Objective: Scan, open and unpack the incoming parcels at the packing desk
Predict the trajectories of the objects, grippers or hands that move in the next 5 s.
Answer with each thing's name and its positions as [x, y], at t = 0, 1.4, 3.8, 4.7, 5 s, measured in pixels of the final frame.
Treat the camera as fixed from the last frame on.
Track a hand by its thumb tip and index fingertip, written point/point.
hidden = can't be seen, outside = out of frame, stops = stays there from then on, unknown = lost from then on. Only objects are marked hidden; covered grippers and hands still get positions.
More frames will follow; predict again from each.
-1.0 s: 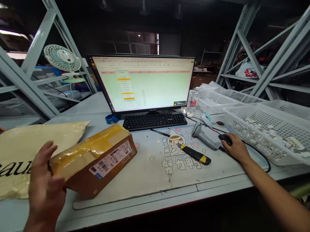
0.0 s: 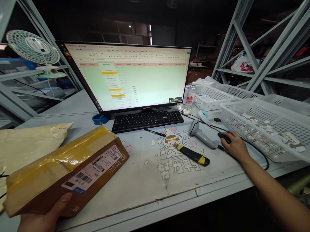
cardboard box with yellow tape: [70, 174] [75, 173] hidden [90, 166] [89, 166]
left hand: [70, 190]/[46, 172] [73, 188]/[56, 174] unknown

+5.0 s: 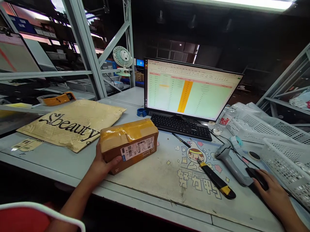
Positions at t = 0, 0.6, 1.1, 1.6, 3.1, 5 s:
left hand: [122, 154]/[111, 141] [121, 154]/[112, 142] [125, 160]/[111, 143] stops
right hand: [253, 179]/[254, 169] [253, 178]/[253, 169] [197, 132]/[196, 127] [183, 125]/[186, 122] [253, 179]/[253, 170] [252, 178]/[251, 170]

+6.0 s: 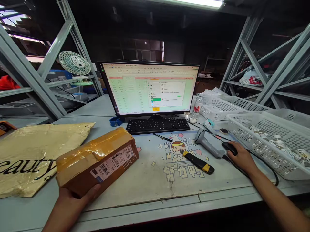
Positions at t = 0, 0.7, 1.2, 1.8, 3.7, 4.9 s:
cardboard box with yellow tape: [98, 162] [99, 163] [97, 163] [98, 164] [124, 174] [117, 174]
black and yellow utility knife: [198, 162] [198, 162] [198, 162] [198, 162] [188, 154] [167, 167]
left hand: [99, 177]/[78, 168] [99, 179]/[79, 169] [98, 179]/[76, 169] [99, 179]/[78, 170] [95, 226]/[89, 163] [103, 198]/[106, 178]
right hand: [228, 149]/[227, 143] [228, 149]/[227, 142] [228, 148]/[227, 142] [228, 148]/[227, 142] [186, 159]/[184, 155] [147, 150]/[152, 158]

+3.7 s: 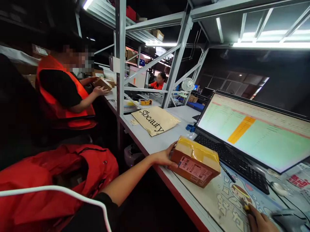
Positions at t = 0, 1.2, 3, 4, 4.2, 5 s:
cardboard box with yellow tape: [195, 162] [186, 158] hidden [180, 150] [180, 150] [183, 151]
black and yellow utility knife: [248, 209] [222, 191] hidden [217, 193] stops
grey barcode scanner: [286, 220] [286, 220] [260, 218] hidden hidden hidden
left hand: [175, 171]/[179, 139] [178, 163]/[177, 154] unknown
right hand: [244, 210]/[241, 205] [219, 162]/[217, 171] outside [254, 176]/[254, 172] [242, 172]/[245, 172] [238, 173]/[243, 175]

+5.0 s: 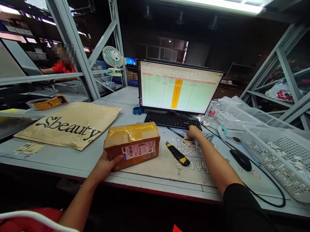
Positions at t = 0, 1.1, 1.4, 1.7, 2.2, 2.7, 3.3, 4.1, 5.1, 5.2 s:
cardboard box with yellow tape: [133, 144] [137, 144] [136, 143] [134, 143] [132, 141] [132, 142] [133, 140] [121, 142] [118, 142] [118, 142]
black and yellow utility knife: [178, 155] [174, 138] [173, 139] [173, 139] [176, 135] [176, 136] [177, 135] [152, 135] [148, 136] [147, 136]
left hand: [124, 152]/[119, 143] [126, 157]/[122, 144] [126, 157]/[123, 147] [127, 156]/[123, 146] [127, 153]/[117, 141] [127, 153]/[117, 142] [129, 155]/[120, 141] [130, 149]/[121, 125] [109, 159]/[93, 127] [108, 159]/[93, 127]
right hand: [185, 131]/[189, 130] [163, 130]/[163, 133] [162, 129]/[163, 133] [161, 131]/[163, 135] [175, 134]/[174, 124] [175, 139]/[175, 137] [177, 138]/[176, 138] [154, 143]/[146, 127] [155, 138]/[137, 126] [152, 137]/[134, 127]

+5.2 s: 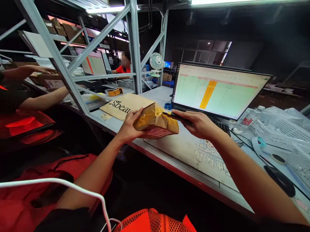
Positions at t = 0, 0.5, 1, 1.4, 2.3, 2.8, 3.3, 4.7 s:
cardboard box with yellow tape: [156, 121] [152, 122] [163, 131] [164, 129] [165, 130] [166, 130] [166, 133] hidden
black and yellow utility knife: [179, 118] [170, 117] [204, 141] [209, 150] stops
left hand: [149, 130]/[143, 107] [142, 131]/[137, 109] [148, 135]/[147, 119] [159, 135]/[155, 114] [168, 131]/[168, 127] [169, 134]/[169, 127] [166, 123]/[162, 124] unknown
right hand: [182, 121]/[171, 110] [172, 119]/[162, 112] [206, 146]/[200, 139] [200, 135]/[199, 129] [165, 122]/[169, 119] [168, 111]/[171, 114] [167, 115]/[170, 119] [202, 163]/[209, 121]

